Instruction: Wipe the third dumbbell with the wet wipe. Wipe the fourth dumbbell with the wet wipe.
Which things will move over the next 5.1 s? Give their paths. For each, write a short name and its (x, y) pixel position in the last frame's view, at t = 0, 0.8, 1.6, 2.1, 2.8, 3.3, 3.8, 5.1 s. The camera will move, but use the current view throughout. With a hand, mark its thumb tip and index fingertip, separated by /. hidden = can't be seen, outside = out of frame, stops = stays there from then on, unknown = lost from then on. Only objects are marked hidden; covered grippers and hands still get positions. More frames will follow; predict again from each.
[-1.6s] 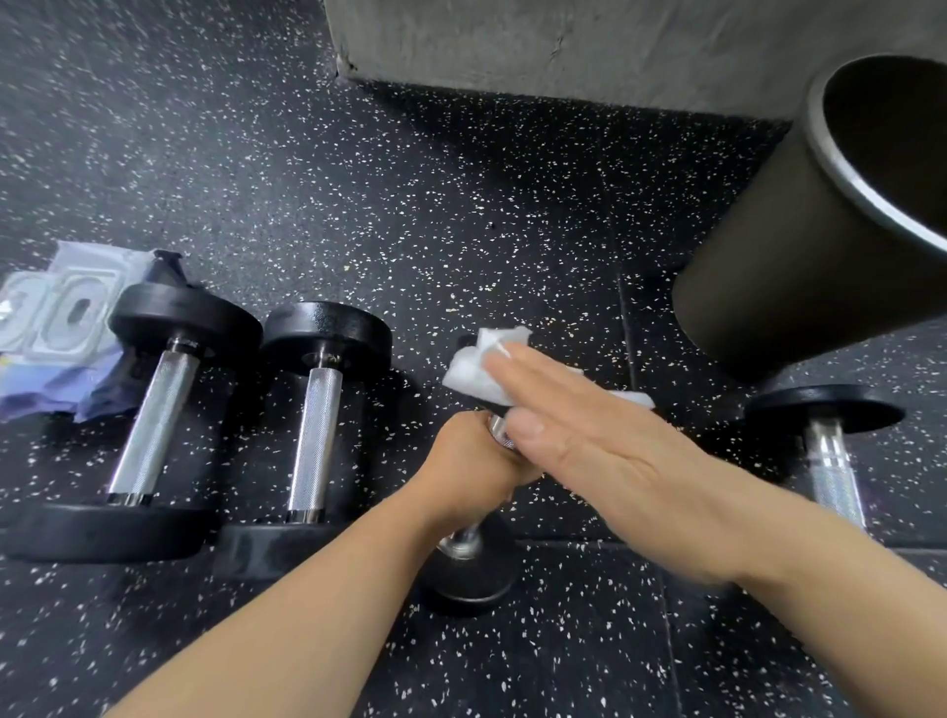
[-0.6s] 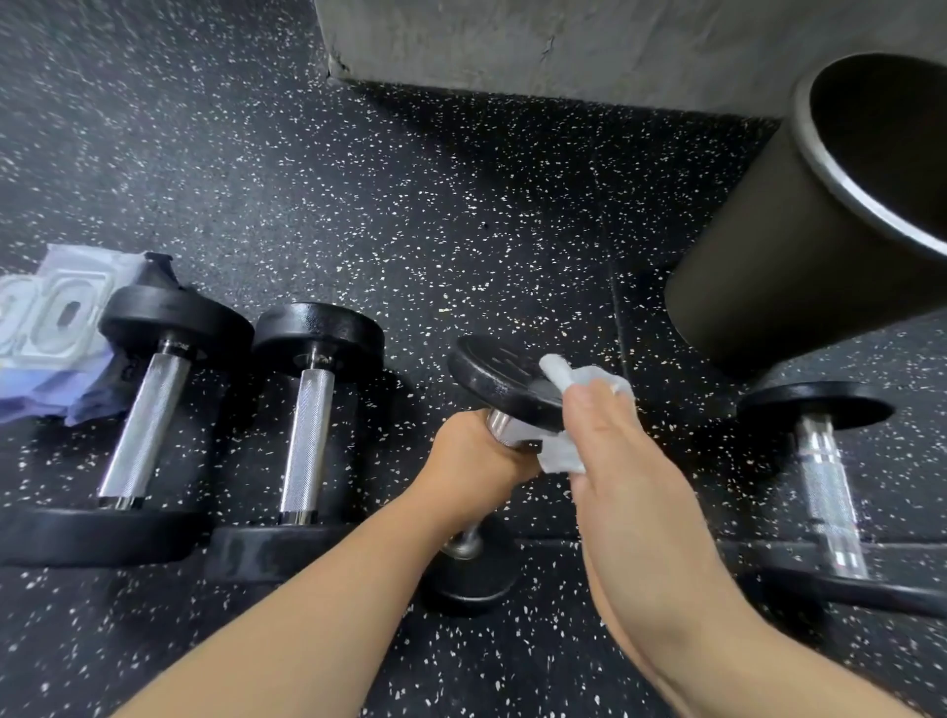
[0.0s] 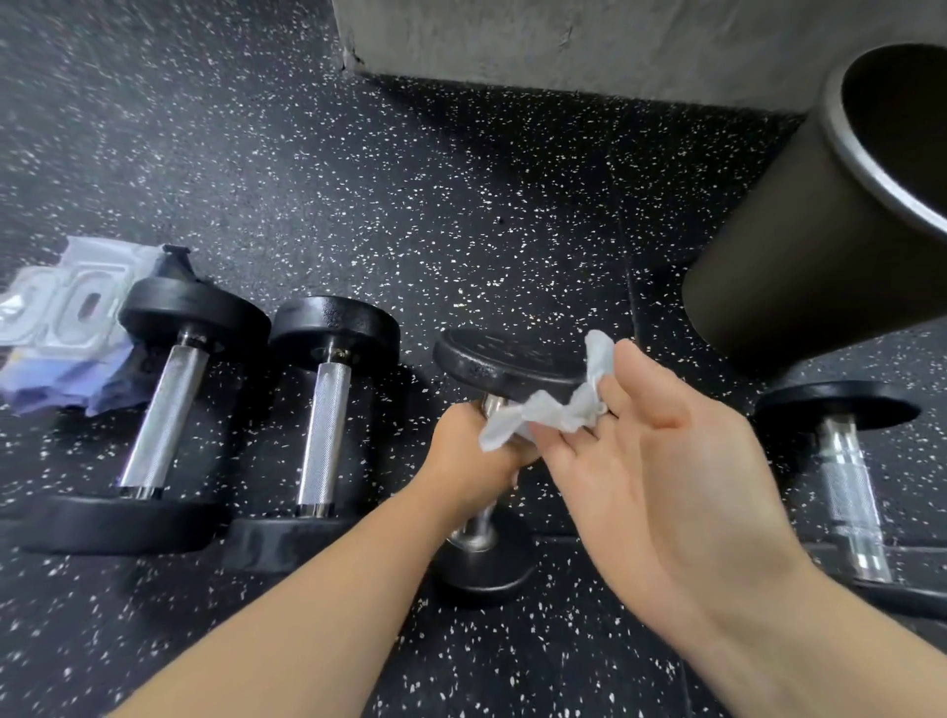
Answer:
small black dumbbell with chrome handle: (490, 452) (498, 411) (467, 425) (454, 420) (461, 432) stops
small black dumbbell with chrome handle: (854, 496) (854, 496) (854, 496) (854, 496) (854, 496) (847, 494) (835, 492) (763, 483)
white wet wipe: (559, 403) (526, 449) (482, 473) (566, 447) (889, 485) (859, 510) (808, 467) (743, 483)
left hand: (520, 444)/(513, 456) (532, 451)/(514, 404) (466, 475)/(479, 480) (478, 431)/(475, 390) (775, 478)/(785, 455) (878, 610)/(882, 557) (874, 612)/(873, 574) (781, 586)/(792, 566)
right hand: (608, 347)/(531, 377) (523, 420)/(510, 425) (461, 444)/(457, 452) (556, 411)/(542, 399) outside/(932, 430) (888, 514)/(876, 504) (865, 448)/(857, 462) (757, 460)/(766, 493)

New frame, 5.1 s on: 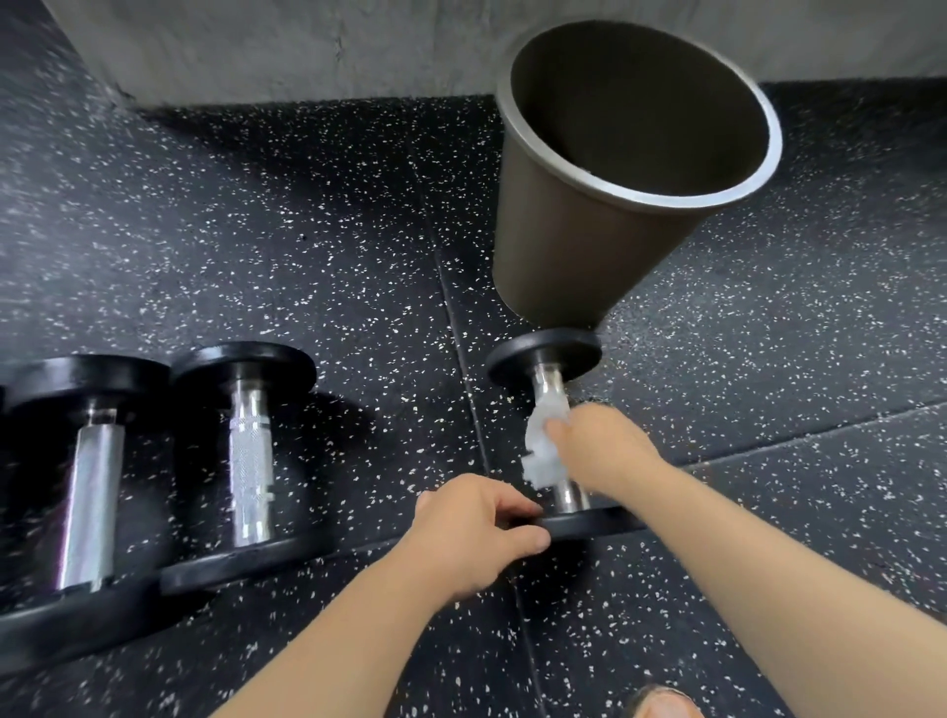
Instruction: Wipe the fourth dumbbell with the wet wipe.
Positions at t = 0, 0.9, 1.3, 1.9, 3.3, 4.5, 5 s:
small black dumbbell with chrome handle: (559, 438) (488, 444) (481, 443) (481, 444) (403, 451) (451, 423) (447, 420)
white wet wipe: (545, 443) (493, 484) (490, 484) (494, 442) (426, 475) (455, 378) (454, 460)
left hand: (556, 532)/(564, 511) (504, 524)/(508, 518) (495, 526)/(501, 525) (491, 527)/(495, 523) (429, 560)/(430, 529) (450, 502)/(441, 490) (448, 501)/(445, 495)
right hand: (550, 418)/(566, 447) (503, 484)/(523, 508) (507, 485)/(492, 490) (507, 433)/(502, 450) (416, 482)/(409, 483) (435, 361)/(441, 375) (447, 492)/(437, 501)

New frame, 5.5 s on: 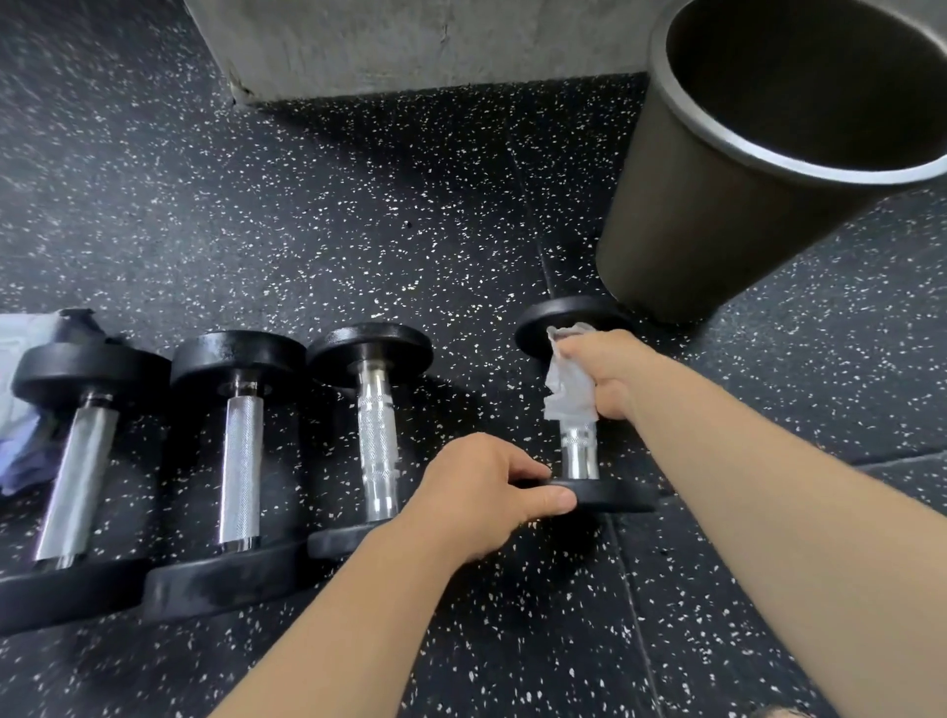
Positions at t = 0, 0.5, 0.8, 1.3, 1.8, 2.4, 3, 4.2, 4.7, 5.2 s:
small black dumbbell with chrome handle: (576, 409) (576, 407) (578, 408) (580, 409) (576, 422) (582, 433) (584, 439) (548, 454) (566, 449) (572, 456)
white wet wipe: (570, 379) (578, 445) (658, 360) (628, 324) (654, 327) (667, 339) (669, 334) (644, 374) (680, 384) (688, 375)
left hand: (577, 492)/(558, 470) (575, 498)/(556, 475) (570, 433)/(541, 407) (588, 403)/(590, 398) (595, 408)/(590, 382) (592, 409)/(574, 390) (618, 420)/(580, 381) (588, 420)/(562, 414) (594, 433)/(585, 447) (623, 439)/(583, 430)
right hand: (538, 341)/(547, 341) (573, 463)/(569, 467) (659, 350)/(635, 348) (624, 324)/(609, 319) (655, 325)/(646, 311) (645, 337)/(698, 329) (650, 304)/(638, 319) (634, 341)/(592, 348) (692, 292)/(696, 343) (681, 340)/(687, 338)

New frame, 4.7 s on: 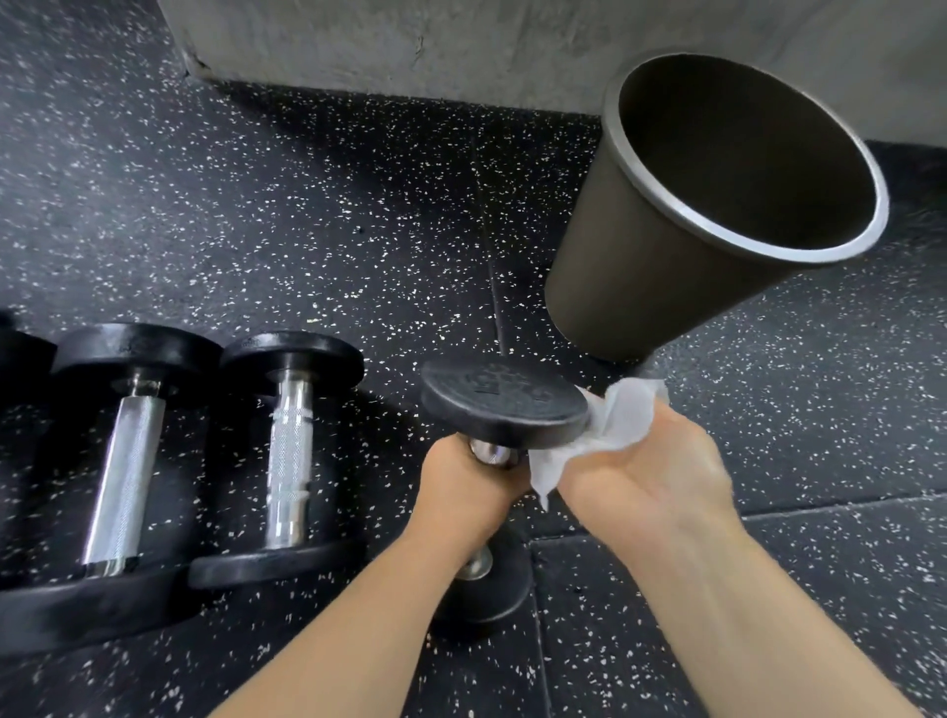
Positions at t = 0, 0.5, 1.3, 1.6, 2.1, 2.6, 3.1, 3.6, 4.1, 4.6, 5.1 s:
small black dumbbell with chrome handle: (487, 483) (491, 491) (487, 503) (494, 499) (482, 498) (484, 508) (477, 503) (466, 493) (472, 497) (478, 489) (478, 487)
white wet wipe: (599, 429) (610, 420) (599, 446) (605, 438) (577, 440) (591, 457) (599, 434) (514, 441) (543, 423) (560, 431) (524, 418)
left hand: (518, 467)/(506, 482) (544, 477)/(505, 464) (540, 523)/(514, 527) (544, 510)/(512, 467) (518, 493)/(500, 498) (524, 504)/(509, 507) (519, 481)/(508, 484) (489, 486)/(490, 489) (501, 483)/(495, 488) (506, 475)/(499, 481) (507, 472)/(501, 478)
right hand: (619, 340)/(618, 391) (608, 384)/(611, 384) (591, 390)/(587, 390) (592, 389)/(603, 399) (590, 373)/(520, 372) (587, 404)/(620, 434) (585, 382)/(577, 385) (546, 424)/(539, 380) (544, 392)/(518, 391) (571, 411)/(558, 384) (538, 415)/(525, 412)

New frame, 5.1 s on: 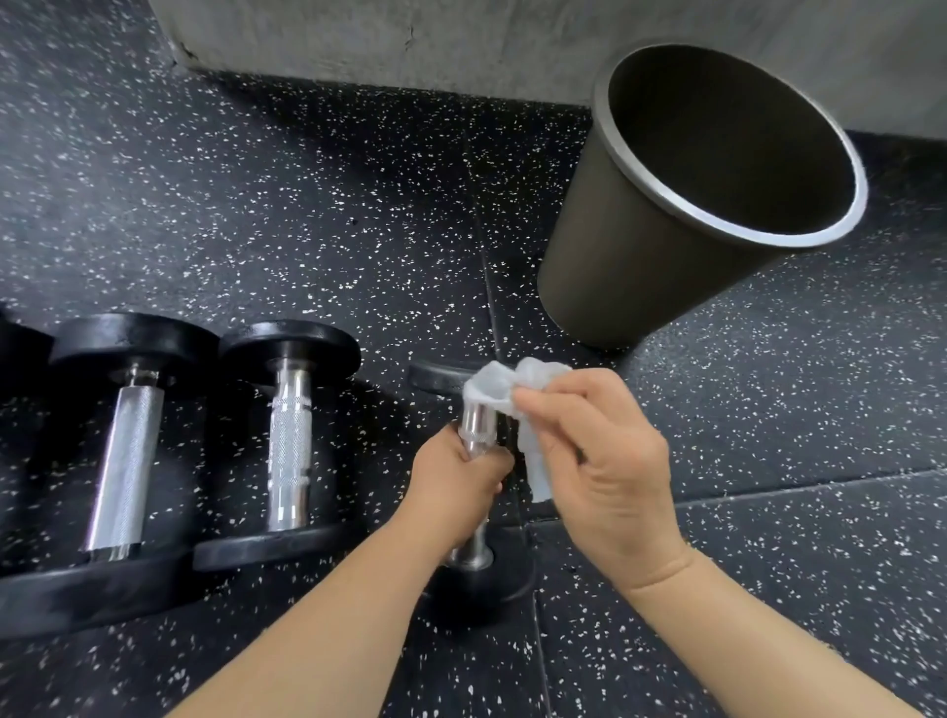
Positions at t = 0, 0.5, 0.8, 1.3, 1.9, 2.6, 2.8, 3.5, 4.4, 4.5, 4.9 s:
small black dumbbell with chrome handle: (475, 471) (483, 476) (497, 490) (500, 511) (504, 509) (505, 502) (507, 497) (493, 485) (481, 483) (483, 485) (488, 490)
white wet wipe: (519, 400) (575, 408) (610, 442) (523, 372) (512, 398) (521, 459) (521, 427) (489, 376) (593, 433) (581, 431) (590, 425)
left hand: (503, 455)/(497, 462) (509, 463)/(500, 465) (521, 485)/(508, 481) (529, 515)/(483, 517) (536, 510)/(510, 505) (546, 500)/(529, 489) (555, 491)/(542, 490) (524, 474)/(521, 479) (509, 484)/(494, 477) (511, 484)/(499, 477) (513, 488)/(506, 481)
right hand: (533, 397)/(520, 395) (578, 388)/(567, 382) (571, 400)/(579, 427) (509, 389)/(494, 396) (478, 409)/(471, 425) (517, 411)/(480, 441) (558, 448)/(506, 440) (525, 429)/(498, 400) (589, 393)/(561, 391) (571, 409)/(544, 396) (551, 386)/(543, 392)

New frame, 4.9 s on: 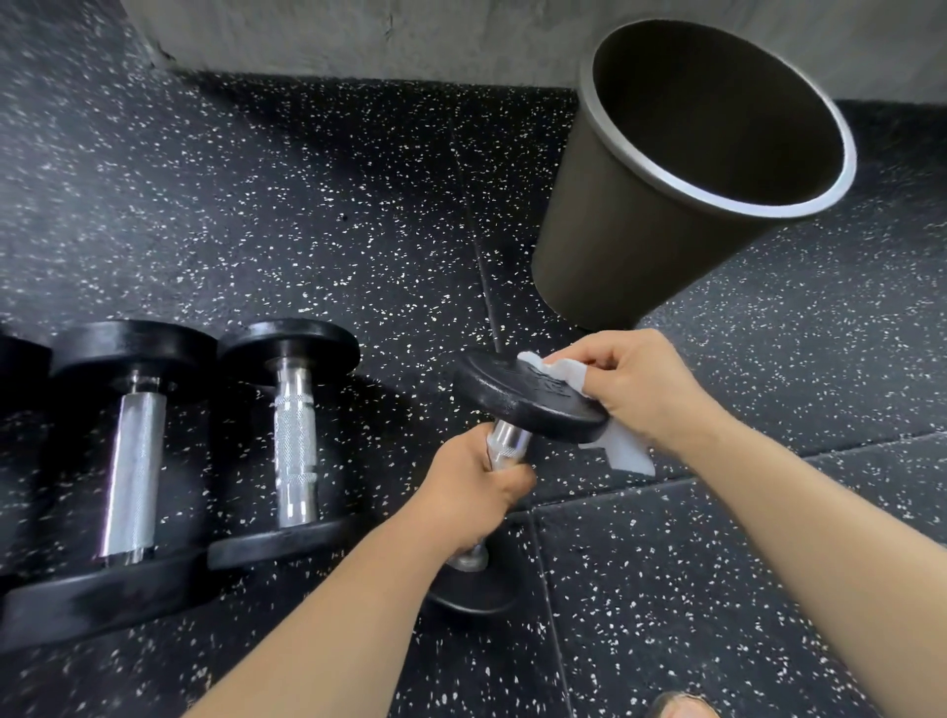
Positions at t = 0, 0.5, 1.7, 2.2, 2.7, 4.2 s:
small black dumbbell with chrome handle: (494, 475) (491, 481) (492, 482) (479, 474) (486, 476) (530, 483)
white wet wipe: (592, 406) (575, 406) (471, 372) (566, 389) (432, 391) (682, 448)
left hand: (519, 472)/(511, 466) (504, 491)/(496, 483) (513, 488)/(498, 484) (489, 480)/(488, 468) (510, 471)/(491, 479) (537, 487)/(569, 466)
right hand: (551, 370)/(543, 375) (565, 409)/(541, 410) (499, 392)/(468, 387) (548, 368)/(527, 363) (438, 382)/(408, 391) (684, 416)/(667, 428)

